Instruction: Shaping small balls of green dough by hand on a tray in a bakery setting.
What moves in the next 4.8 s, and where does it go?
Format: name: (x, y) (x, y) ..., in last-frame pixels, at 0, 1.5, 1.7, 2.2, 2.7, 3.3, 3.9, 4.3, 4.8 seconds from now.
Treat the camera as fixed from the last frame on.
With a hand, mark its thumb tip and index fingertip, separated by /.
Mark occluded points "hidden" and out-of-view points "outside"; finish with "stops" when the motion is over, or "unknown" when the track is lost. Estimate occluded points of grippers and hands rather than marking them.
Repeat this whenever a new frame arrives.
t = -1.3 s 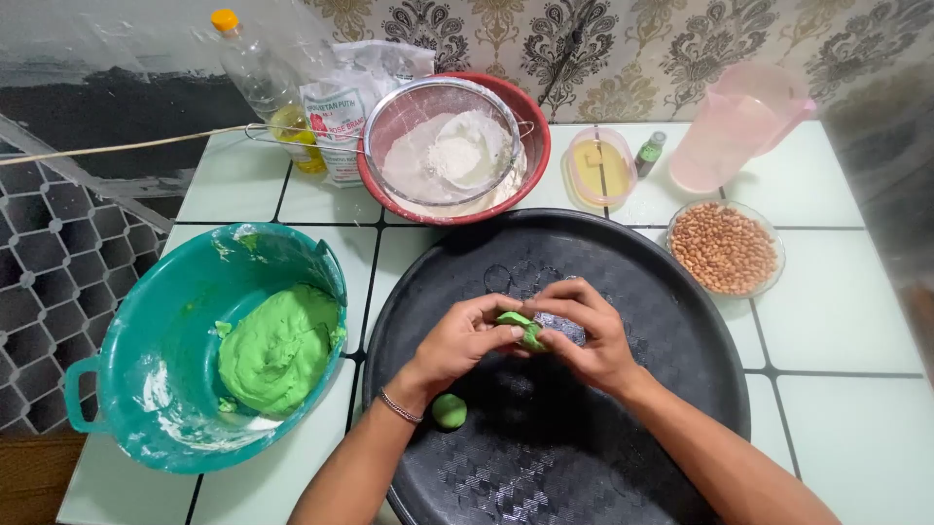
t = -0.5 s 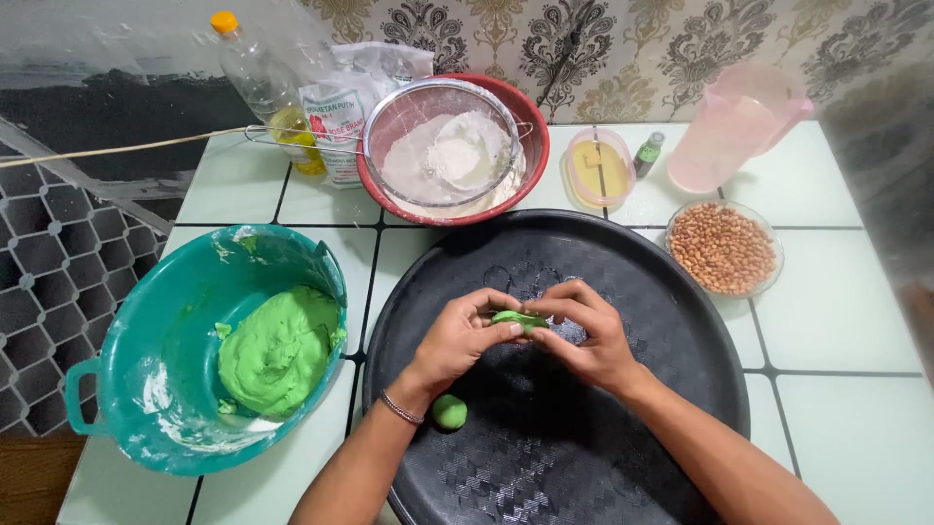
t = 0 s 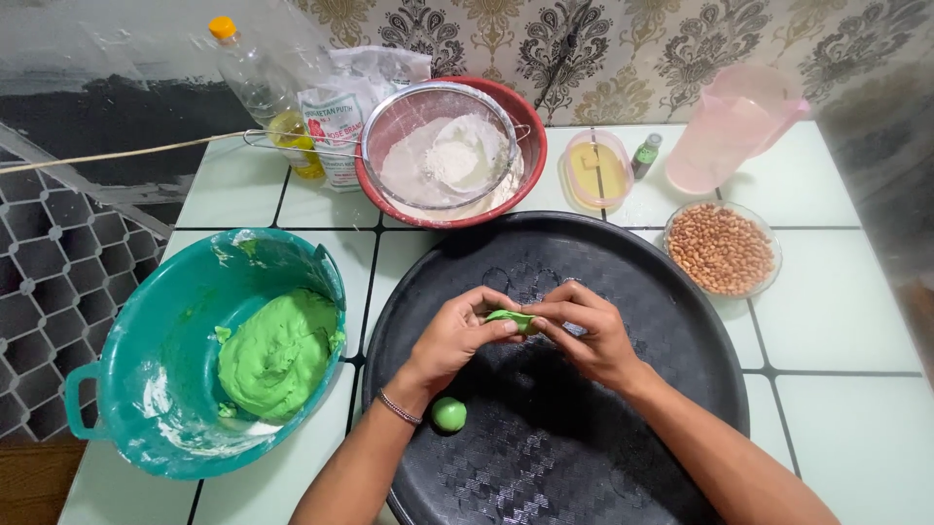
left hand: (520, 327)/(520, 305) (521, 321)/(523, 305) (520, 323)/(525, 304) (514, 319)/(518, 289) (504, 305)/(514, 286) (497, 314)/(509, 282) (493, 302)/(508, 284) (485, 291)/(508, 282) (506, 314)/(511, 295)
right hand: (538, 318)/(526, 308) (533, 323)/(539, 278) (527, 336)/(535, 280) (535, 327)/(538, 274) (538, 318)/(541, 267) (538, 320)/(546, 264) (540, 317)/(551, 258) (542, 313)/(549, 265) (541, 316)/(543, 277)

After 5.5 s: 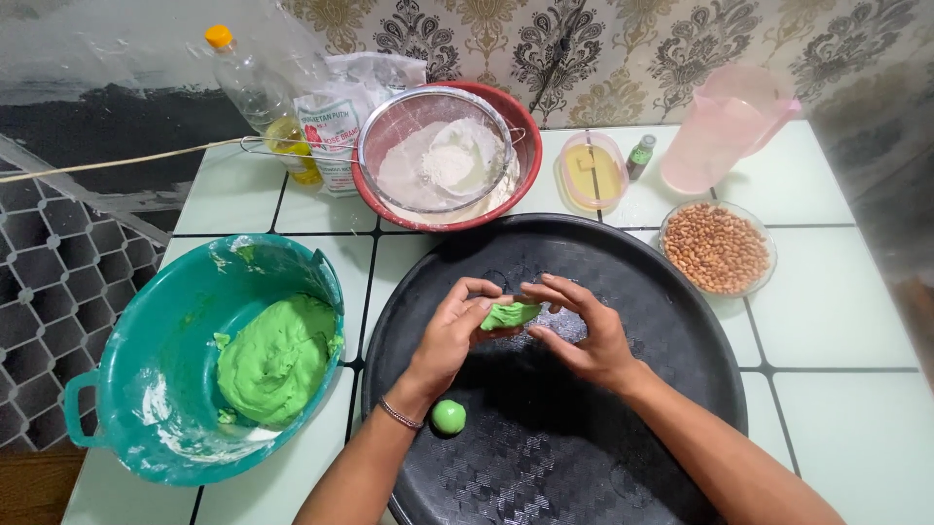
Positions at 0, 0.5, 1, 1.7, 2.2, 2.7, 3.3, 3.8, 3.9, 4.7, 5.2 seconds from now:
left hand: (489, 302)/(498, 291) (502, 312)/(501, 299) (496, 312)/(485, 277) (487, 295)/(480, 284) (512, 316)/(512, 297) (514, 315)/(517, 301) (517, 324)/(515, 287) (526, 338)/(515, 299) (525, 336)/(512, 299) (527, 340)/(518, 289) (521, 329)/(523, 300)
right hand: (527, 328)/(538, 278) (522, 328)/(529, 285) (538, 312)/(540, 270) (536, 311)/(527, 289) (532, 312)/(521, 301) (527, 314)/(517, 293) (525, 327)/(517, 282) (534, 319)/(528, 293) (536, 314)/(528, 297) (540, 312)/(529, 300) (538, 317)/(533, 305)

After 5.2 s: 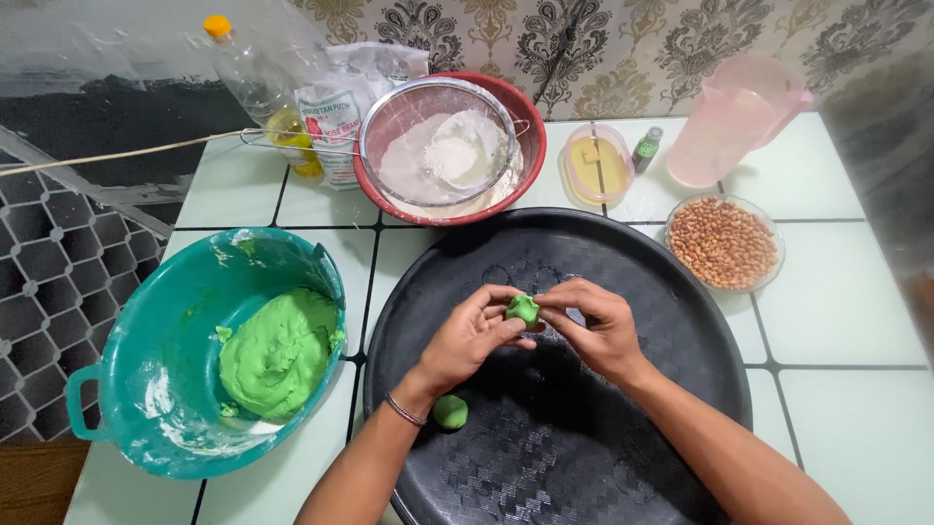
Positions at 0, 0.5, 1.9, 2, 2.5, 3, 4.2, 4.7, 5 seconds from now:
small green dough piece: (522, 309) (523, 306) (524, 314) (523, 315) (524, 319) (521, 317) (528, 327) (527, 332) (520, 326)
left hand: (523, 324)/(526, 295) (520, 319)/(524, 289) (521, 332)/(520, 289) (519, 329)/(516, 293) (525, 332)/(523, 300) (521, 332)/(521, 299) (517, 324)/(521, 313) (519, 326)/(516, 313) (508, 312)/(507, 306)
right hand: (541, 312)/(536, 300) (540, 314)/(547, 280) (542, 316)/(549, 269) (537, 324)/(543, 275) (542, 316)/(575, 248) (531, 327)/(557, 259) (534, 317)/(554, 261) (528, 325)/(540, 267) (533, 323)/(536, 269)

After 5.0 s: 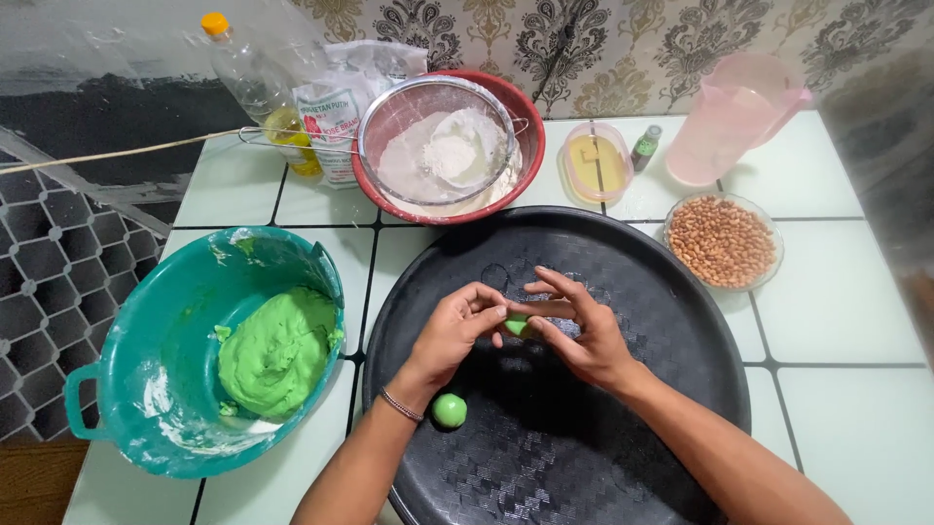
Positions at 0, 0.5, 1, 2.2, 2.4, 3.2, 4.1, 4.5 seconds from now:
left hand: (507, 311)/(507, 305) (491, 311)/(503, 286) (522, 331)/(525, 294) (523, 332)/(527, 304) (524, 331)/(531, 305) (526, 334)/(528, 312) (520, 325)/(524, 298) (519, 316)/(519, 305)
right hand: (532, 321)/(535, 268) (516, 335)/(513, 294) (534, 314)/(522, 295) (536, 321)/(530, 310) (541, 321)/(532, 301) (533, 319)/(526, 311) (544, 302)/(539, 271) (538, 308)/(531, 278)

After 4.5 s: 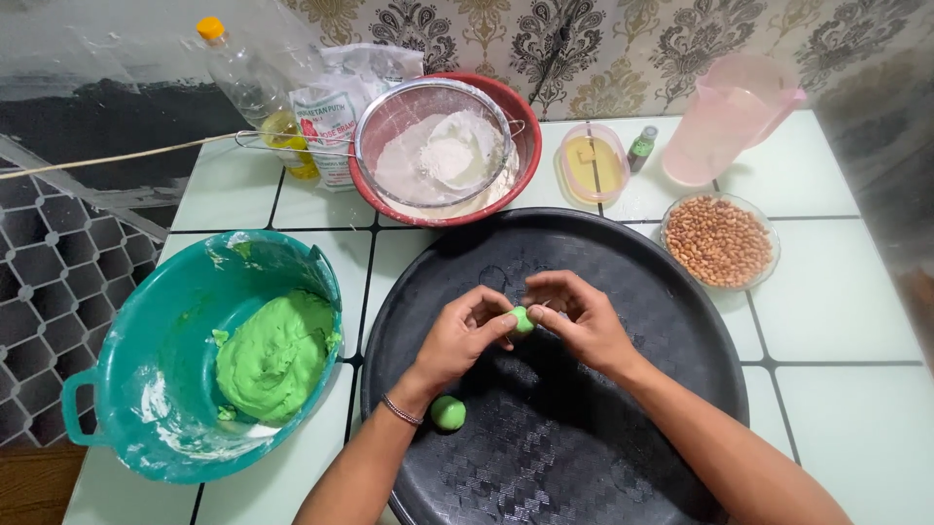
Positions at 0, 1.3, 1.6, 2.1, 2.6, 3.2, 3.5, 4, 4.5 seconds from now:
small green dough piece: (520, 321) (519, 300) (518, 305) stops
left hand: (515, 318)/(516, 307) (513, 313)/(515, 289) (509, 310)/(502, 293) (509, 311)/(508, 298) (505, 308)/(505, 295) (509, 312)/(508, 304) stops
right hand: (534, 310)/(528, 280) (540, 301)/(527, 274) (529, 320)/(516, 283) (514, 341)/(508, 290) (518, 328)/(516, 282) (518, 338)/(518, 274) (517, 331)/(511, 290) (519, 331)/(510, 297) (525, 325)/(518, 289)

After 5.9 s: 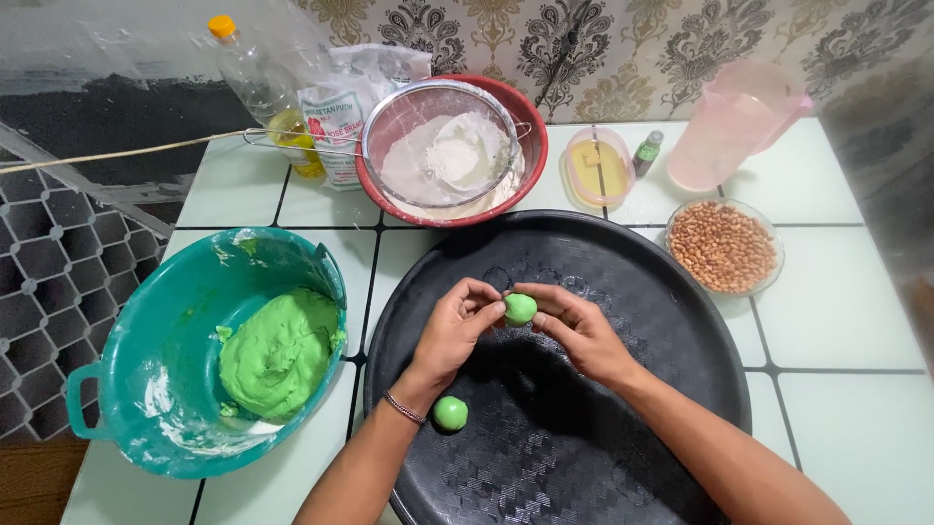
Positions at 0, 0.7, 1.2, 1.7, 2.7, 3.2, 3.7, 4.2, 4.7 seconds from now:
small green dough piece: (520, 308) (515, 301) (523, 318) (521, 317) (534, 353) (541, 374) (531, 374) (534, 363) (537, 353)
left hand: (505, 305)/(501, 293) (502, 301)/(504, 285) (506, 310)/(504, 297) (483, 278)/(549, 303) (468, 302)/(587, 298) (454, 302)/(562, 282) (459, 286)/(578, 267) (471, 292)/(576, 271) (465, 279)/(555, 273)
right hand: (535, 317)/(517, 282) (526, 327)/(526, 282) (525, 331)/(520, 299) (524, 330)/(522, 310) (500, 444)/(457, 380) (547, 439)/(488, 379) (561, 441)/(516, 347) (516, 414)/(455, 372) (508, 375)/(484, 316)

